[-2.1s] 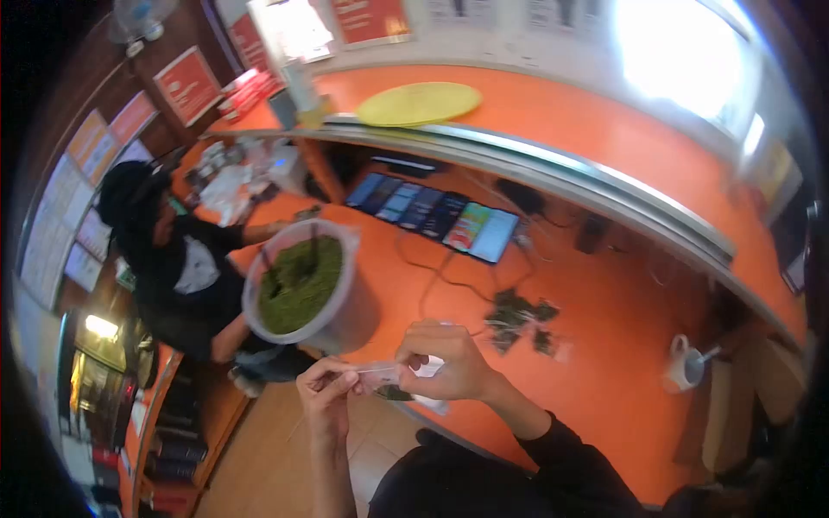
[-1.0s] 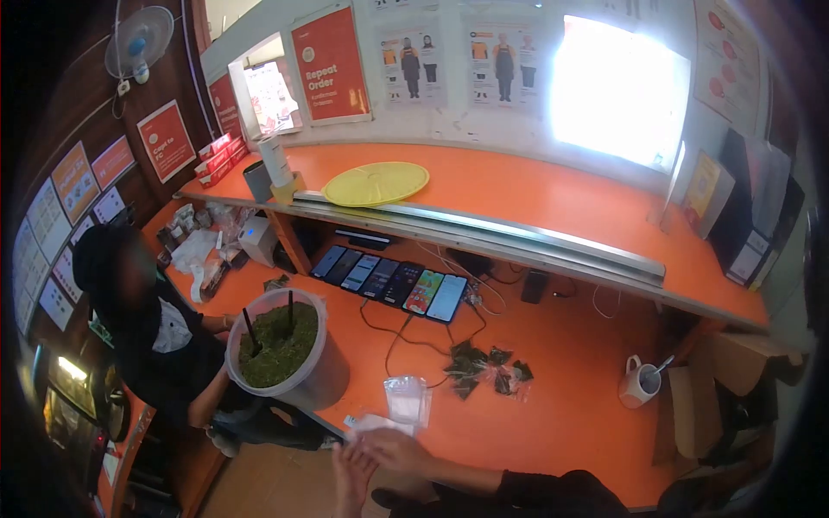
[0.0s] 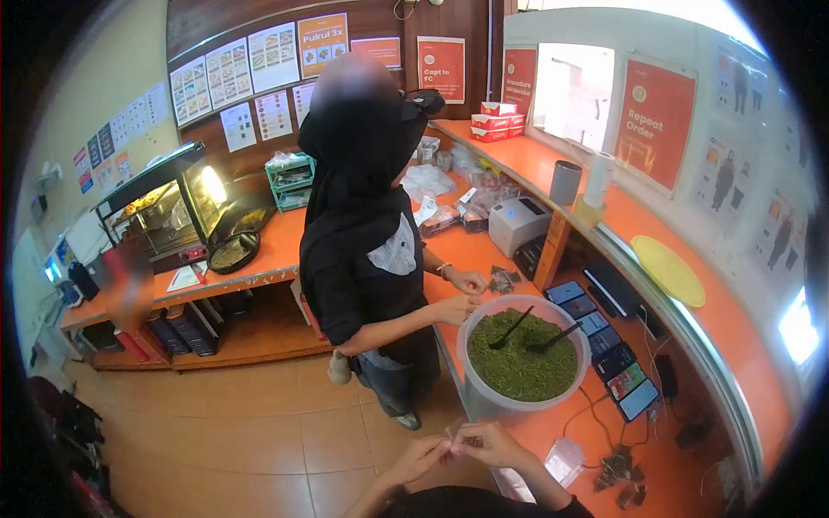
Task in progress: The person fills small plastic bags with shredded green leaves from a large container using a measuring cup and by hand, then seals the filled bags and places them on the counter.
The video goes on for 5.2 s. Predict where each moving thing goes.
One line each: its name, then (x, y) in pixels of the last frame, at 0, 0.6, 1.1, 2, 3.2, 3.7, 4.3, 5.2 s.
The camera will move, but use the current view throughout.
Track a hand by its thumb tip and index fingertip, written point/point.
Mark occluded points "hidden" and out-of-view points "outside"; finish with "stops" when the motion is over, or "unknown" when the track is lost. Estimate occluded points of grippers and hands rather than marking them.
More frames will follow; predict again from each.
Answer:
black plastic spoon: (554, 339) (554, 339) (554, 339) (554, 355) (571, 323) hidden hidden (555, 343)
small clear zip bag: (452, 443) (430, 429) (445, 441) (451, 419) (525, 354) (531, 336) (539, 347) (539, 386)
left hand: (451, 446)/(458, 453) (438, 444)/(427, 413) (455, 449)/(450, 421) (468, 431)/(457, 402) (534, 350)/(525, 325) (544, 351)/(522, 320) (525, 340)/(521, 333) (538, 365)/(534, 367)
right hand: (455, 451)/(456, 448) (438, 423)/(439, 419) (452, 434)/(460, 430) (567, 349)/(571, 344) (595, 325)/(595, 316) (543, 337)/(548, 322) (558, 334)/(555, 338) (551, 378)/(556, 378)

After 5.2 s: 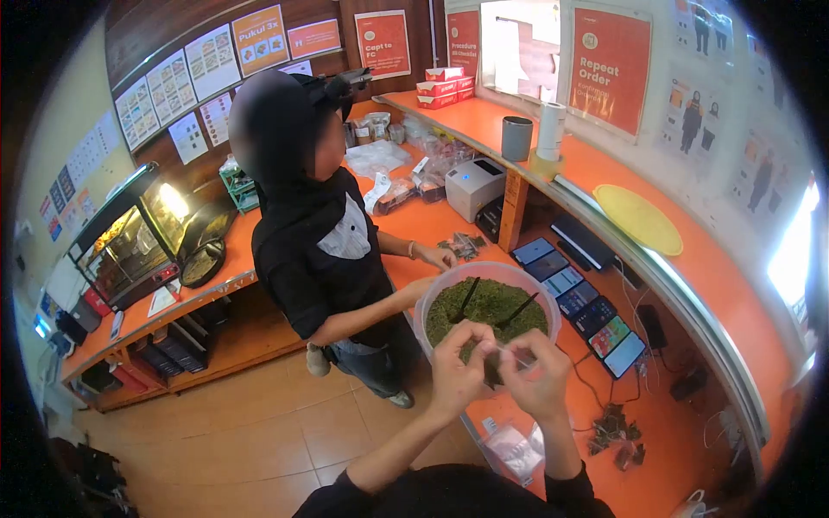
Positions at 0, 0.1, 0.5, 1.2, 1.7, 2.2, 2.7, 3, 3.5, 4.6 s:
small clear zip bag: (496, 363) (509, 361) (631, 420) hidden hidden hidden hidden hidden hidden hidden
small clear zip bag: hidden hidden hidden (543, 434) (551, 429) (524, 428) (513, 439) (500, 435) (492, 427) (406, 377)
left hand: (493, 340)/(489, 342) (495, 334)/(491, 337) (501, 366)/(509, 360) (523, 425)/(525, 427) (531, 418)/(538, 422) (522, 424)/(516, 422) (514, 435)/(500, 422) (499, 445)/(491, 445) (490, 440)/(486, 402) (429, 388)/(403, 352)
right hand: (508, 353)/(513, 353) (531, 366)/(535, 369) (630, 407)/(637, 407) (549, 436)/(554, 436) (560, 427)/(564, 424) (527, 427)/(531, 424) (509, 439)/(512, 439) (497, 445)/(498, 447) (506, 413)/(504, 407) (534, 312)/(529, 305)

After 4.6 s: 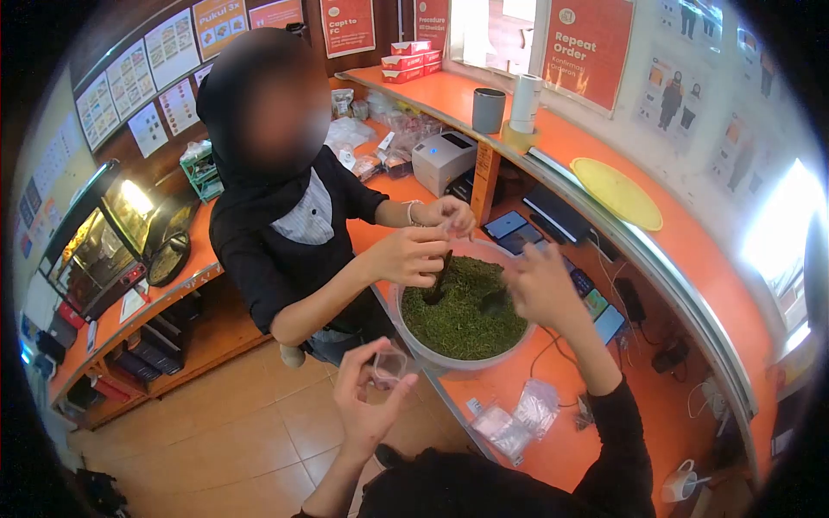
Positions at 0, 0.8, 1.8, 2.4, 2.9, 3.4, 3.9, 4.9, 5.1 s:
black plastic spoon: (499, 298) (509, 267) hidden hidden (522, 291) stops
small clear zip bag: (387, 369) (470, 300) (458, 292) (461, 300) (469, 335) (473, 330) (468, 315) (475, 317) (474, 321)
left hand: (413, 380)/(382, 342) (482, 311)/(467, 274) (441, 271)/(443, 267) (442, 274)/(443, 271) (454, 344)/(468, 322) (468, 314)/(470, 305) (460, 294)/(459, 291) (475, 295)/(473, 297) (468, 295)/(469, 297)
right hand: (516, 290)/(511, 283) (526, 260)/(528, 259) (494, 290)/(496, 279) (493, 276)/(495, 275) (488, 321)/(491, 309) (480, 321)/(487, 311) (475, 300)/(481, 296) (490, 304)/(498, 296) (486, 311)/(493, 308)

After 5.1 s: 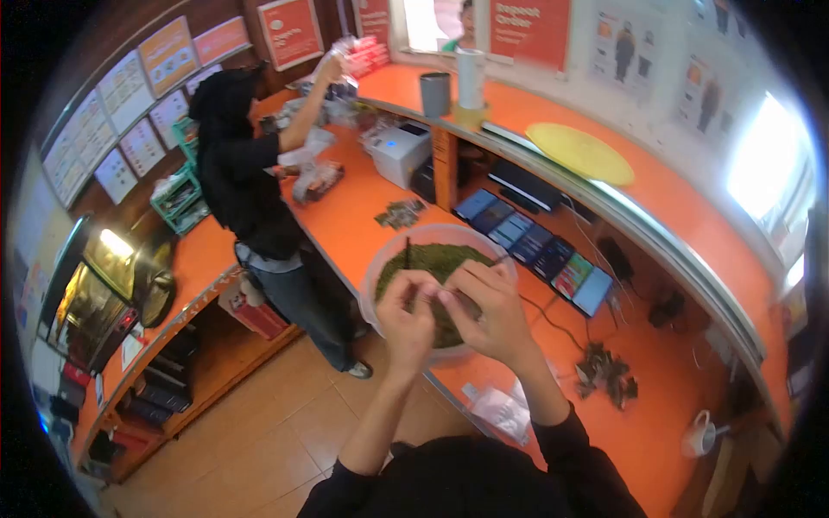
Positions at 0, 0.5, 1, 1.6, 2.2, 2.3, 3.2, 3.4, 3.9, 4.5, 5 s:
black plastic spoon: (496, 263) (496, 263) (496, 263) (496, 263) (496, 263) (496, 263) (496, 263) (496, 263) (496, 263) (474, 268) (468, 277)
small clear zip bag: (438, 308) (569, 351) hidden hidden hidden hidden hidden hidden hidden hidden hidden
small clear zip bag: hidden hidden (526, 384) (525, 384) (536, 383) (532, 387) (533, 375) (535, 374) (503, 379) (443, 390) (408, 312)
left hand: (429, 283)/(431, 285) (525, 332)/(524, 317) (500, 386)/(504, 386) (519, 379)/(520, 382) (534, 374)/(536, 365) (533, 374)/(534, 372) (525, 378)/(519, 354) (531, 403)/(533, 361) (517, 387)/(515, 355) (464, 404)/(447, 368) (430, 317)/(406, 278)
right hand: (447, 297)/(454, 292) (591, 350)/(607, 359) (531, 388)/(536, 383) (535, 381)/(538, 380) (547, 381)/(549, 376) (534, 392)/(536, 387) (545, 377)/(550, 377) (556, 375)/(557, 372) (536, 348)/(539, 343) (492, 253)/(485, 244) (485, 261)/(484, 261)

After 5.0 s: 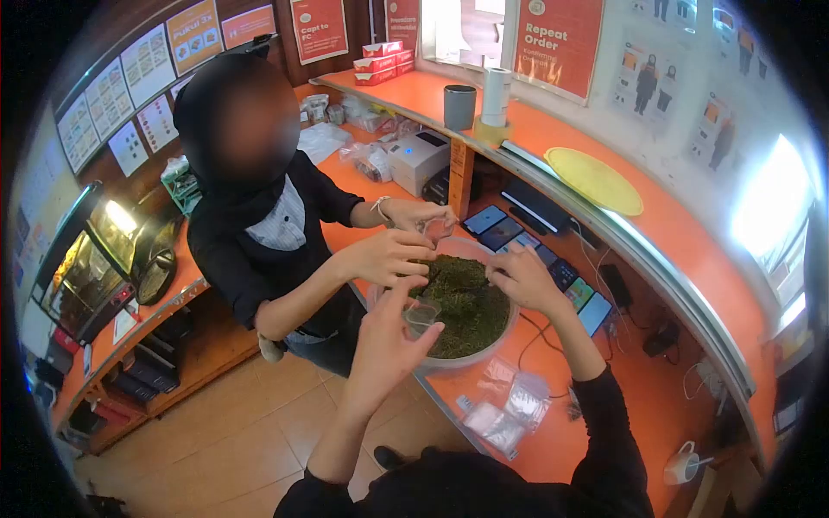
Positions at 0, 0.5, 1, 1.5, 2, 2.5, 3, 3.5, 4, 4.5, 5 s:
black plastic spoon: (477, 291) (460, 287) (466, 289) (472, 290) stops
small clear zip bag: (418, 320) (447, 298) (430, 281) (454, 316) (470, 350) (590, 384) (650, 398) stops
small clear zip bag: hidden hidden hidden hidden hidden hidden (497, 365) (499, 405) (497, 413) (485, 407) (470, 410)
left hand: (440, 327)/(421, 287) (467, 301)/(450, 272) (452, 280)/(424, 260) (447, 302)/(445, 298) (500, 341)/(500, 337) (529, 382)/(533, 368) (481, 410)/(485, 405) (496, 395)/(496, 386) (496, 411)/(487, 411) (492, 422)/(485, 383) (480, 410)/(478, 382)
right hand: (495, 278)/(494, 278) (476, 287)/(473, 275) (471, 296)/(467, 285) (477, 306)/(481, 305) (507, 342)/(514, 341) (618, 380)/(627, 387) (509, 360)/(516, 355) (497, 412)/(498, 409) (501, 406)/(504, 409) (516, 394)/(515, 389) (510, 367)/(513, 366)

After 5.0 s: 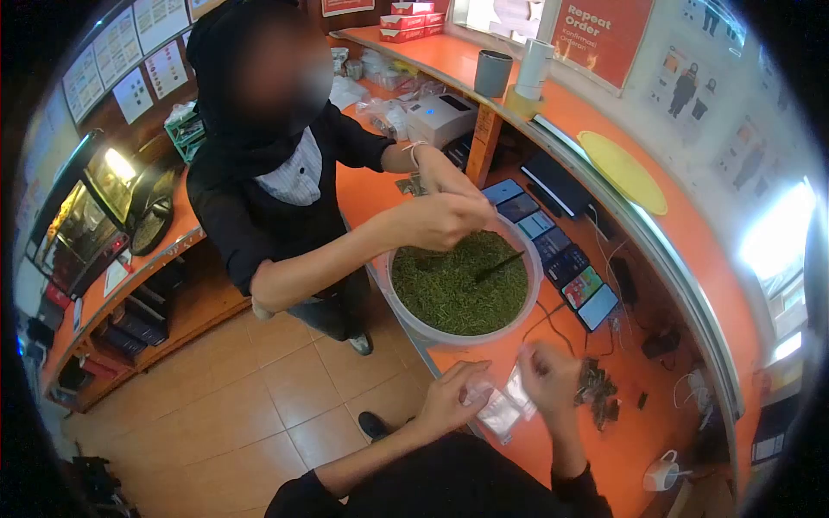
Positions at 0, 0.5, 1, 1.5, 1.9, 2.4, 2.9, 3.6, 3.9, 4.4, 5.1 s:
black plastic spoon: (497, 267) (492, 267) (494, 255) (502, 252) (509, 226) hidden hidden (506, 253) stops
small clear zip bag: (477, 392) (453, 390) (442, 382) (442, 329) (462, 251) (454, 249) (458, 252) (460, 274) (456, 271) (485, 267) (654, 379)
left hand: (487, 393)/(488, 363) (468, 400)/(469, 374) (457, 393)/(454, 371) (462, 350)/(445, 293) (474, 264)/(457, 225) (465, 246)/(447, 217) (472, 261)/(450, 239) (455, 258)/(453, 259) (437, 254)/(435, 254) (419, 242)/(427, 262) (534, 375)/(535, 363)
right hand: (524, 352)/(528, 351) (515, 264)/(505, 254) (507, 250)/(509, 251) (518, 242)/(520, 245) (537, 215)/(538, 218) (516, 249)/(514, 233) (467, 253)/(465, 239) (468, 264)/(473, 261) (483, 268)/(486, 268) (506, 273)/(514, 281) (525, 391)/(532, 387)

